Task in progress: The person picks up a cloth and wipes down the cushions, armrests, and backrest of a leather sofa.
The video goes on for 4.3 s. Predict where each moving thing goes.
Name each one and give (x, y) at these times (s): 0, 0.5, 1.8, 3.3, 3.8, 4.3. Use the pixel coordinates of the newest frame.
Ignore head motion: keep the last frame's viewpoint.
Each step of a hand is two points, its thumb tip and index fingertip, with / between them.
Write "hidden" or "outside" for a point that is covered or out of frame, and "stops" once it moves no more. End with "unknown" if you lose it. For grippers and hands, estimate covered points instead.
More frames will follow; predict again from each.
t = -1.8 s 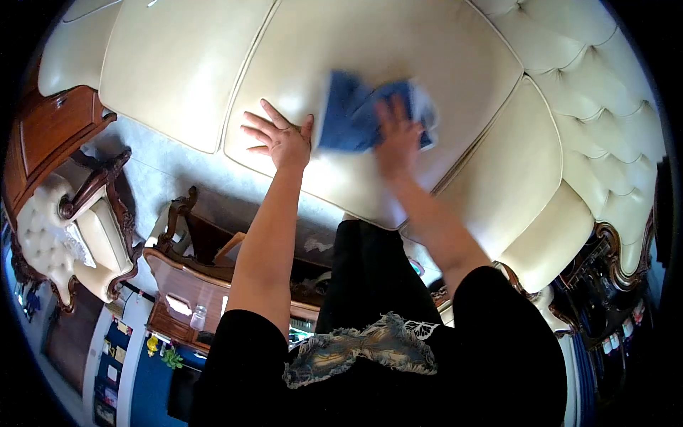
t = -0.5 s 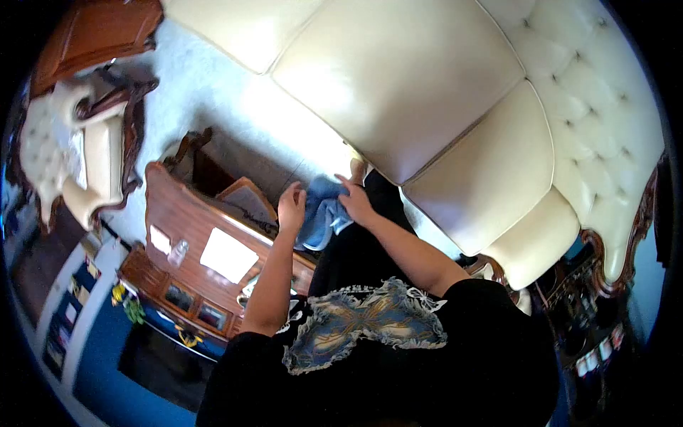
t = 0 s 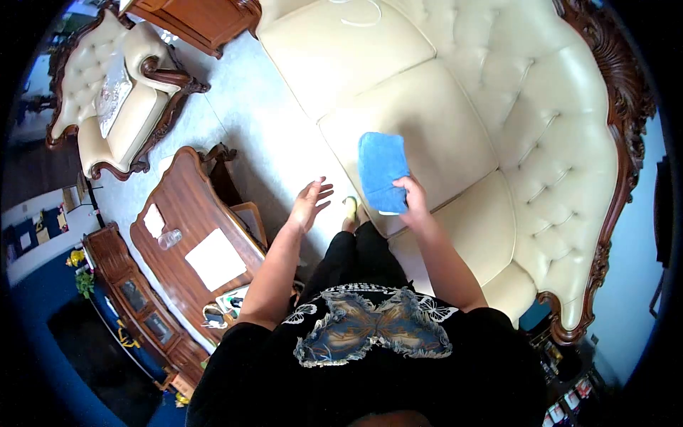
blue cleaning cloth: (382, 171) (352, 184) (338, 219) (367, 223) (377, 248) (386, 209)
left hand: (316, 179)/(326, 180) (315, 171)/(315, 162) (273, 199)/(323, 200) (323, 229)/(331, 206) (336, 257)/(330, 234) (362, 217)/(366, 209)
right hand: (396, 183)/(389, 165) (385, 196)/(374, 174) (371, 203)/(362, 192) (401, 230)/(409, 216) (421, 244)/(428, 222) (432, 195)/(443, 170)

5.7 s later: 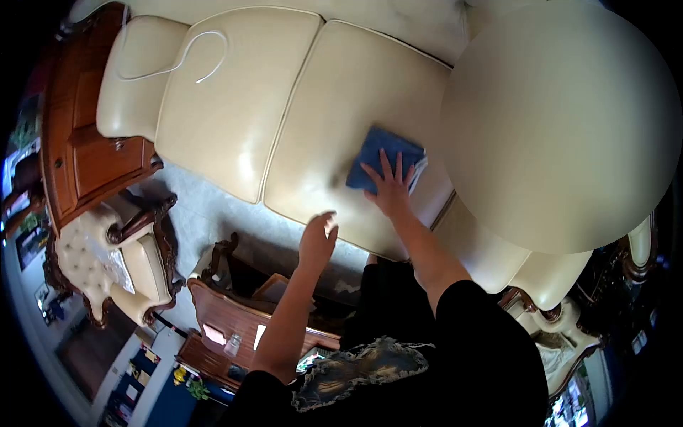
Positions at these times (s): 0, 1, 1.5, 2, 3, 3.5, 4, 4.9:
blue cleaning cloth: (385, 162) (436, 72) (514, 127) (476, 159) (419, 179) (411, 89) (410, 90) (402, 121)
left hand: (336, 229)/(332, 212) (334, 129)/(309, 119) (334, 129)/(309, 119) (333, 128)/(309, 120) (331, 131)/(306, 119) (330, 132)/(305, 119) (331, 133)/(305, 119) (334, 152)/(320, 129)
right hand: (368, 195)/(365, 165) (433, 90)/(433, 66) (513, 145)/(512, 125) (461, 178)/(476, 153) (410, 209)/(410, 178) (392, 113)/(398, 81) (393, 113)/(398, 82) (386, 140)/(396, 112)

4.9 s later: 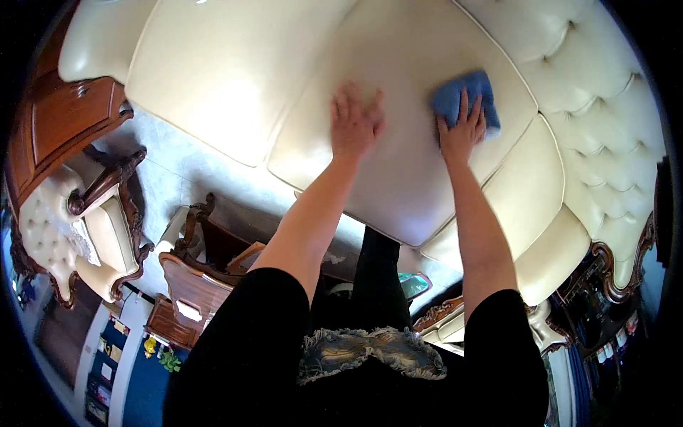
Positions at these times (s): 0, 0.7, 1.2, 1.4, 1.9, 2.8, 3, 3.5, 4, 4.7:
blue cleaning cloth: (466, 102) (299, 81) (303, 90) (292, 90) (272, 83) (273, 82) (273, 83) outside outside (130, 135)
left hand: (380, 117)/(370, 85) (229, 275)/(230, 269) (198, 271)/(199, 264) (169, 237)/(171, 230) (128, 111)/(132, 102) unknown
right hand: (439, 117)/(464, 91) (290, 97)/(300, 61) (287, 121)/(297, 90) (272, 115)/(298, 80) (253, 81)/(284, 62) (263, 75)/(281, 64) (264, 78)/(281, 66) outside outside (122, 139)/(125, 134)

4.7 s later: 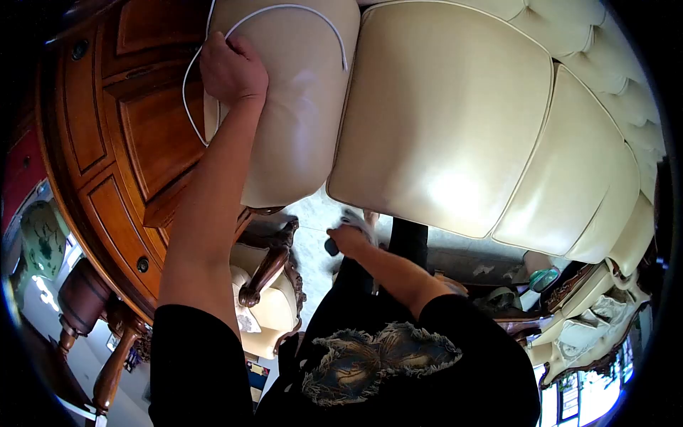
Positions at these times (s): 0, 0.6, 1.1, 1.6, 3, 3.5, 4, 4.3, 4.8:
blue cleaning cloth: (344, 235) (420, 125) (453, 20) (549, 71) (535, 128) (439, 21) (367, 131) (358, 211) (461, 256)
right hand: (335, 241)/(333, 234) (406, 152)/(398, 119) (431, 34)/(426, 6) (547, 80)/(547, 60) (522, 130)/(543, 116) (426, 23)/(428, 9) (352, 146)/(347, 131) (353, 231)/(353, 225) (457, 250)/(462, 235)

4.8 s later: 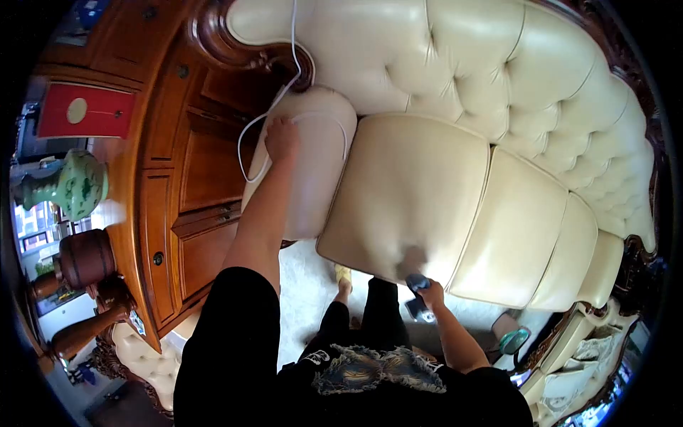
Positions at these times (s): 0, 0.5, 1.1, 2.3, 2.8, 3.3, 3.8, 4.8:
blue cleaning cloth: (419, 297) (454, 311) (462, 297) (292, 145) (272, 96) (291, 115) (359, 158) (289, 190)
white charging cable: (280, 120) (305, 187) (425, 143) (380, 126) stops
left hand: (291, 124)/(285, 125) (391, 195)/(388, 197) (511, 242)/(522, 203) (267, 187)/(245, 173) (260, 182)/(245, 172) stops
right hand: (416, 291)/(420, 281) (452, 314)/(458, 308) (461, 307)/(464, 295) (291, 168)/(281, 150) (264, 108)/(266, 101) (297, 130)/(284, 120) (353, 154)/(356, 154) (289, 213)/(273, 193)

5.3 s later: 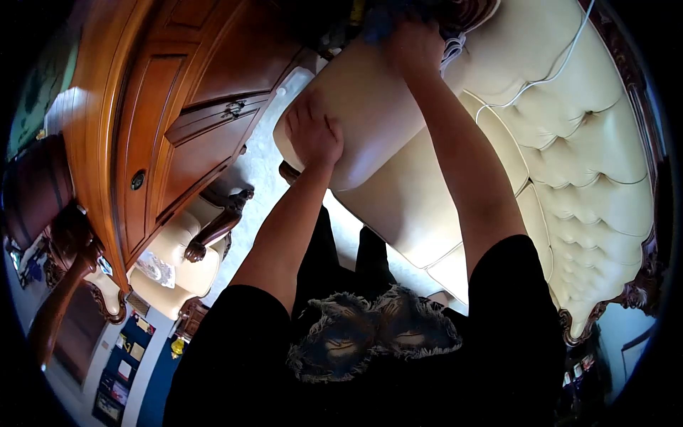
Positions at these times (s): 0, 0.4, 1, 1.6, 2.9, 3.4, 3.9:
blue cleaning cloth: (411, 30) (359, 73) (304, 188) (341, 232) (382, 16) (272, 128) (399, 11)
left hand: (333, 117)/(314, 89) (328, 117)/(311, 96) (280, 229)/(282, 227) (311, 244)/(309, 225) (398, 12)/(383, 5) (274, 129)/(277, 127) (413, 16)/(401, 5)
right hand: (387, 45)/(397, 18) (341, 82)/(341, 58) (307, 204)/(288, 189) (339, 240)/(349, 212) (421, 68)/(454, 58) stops

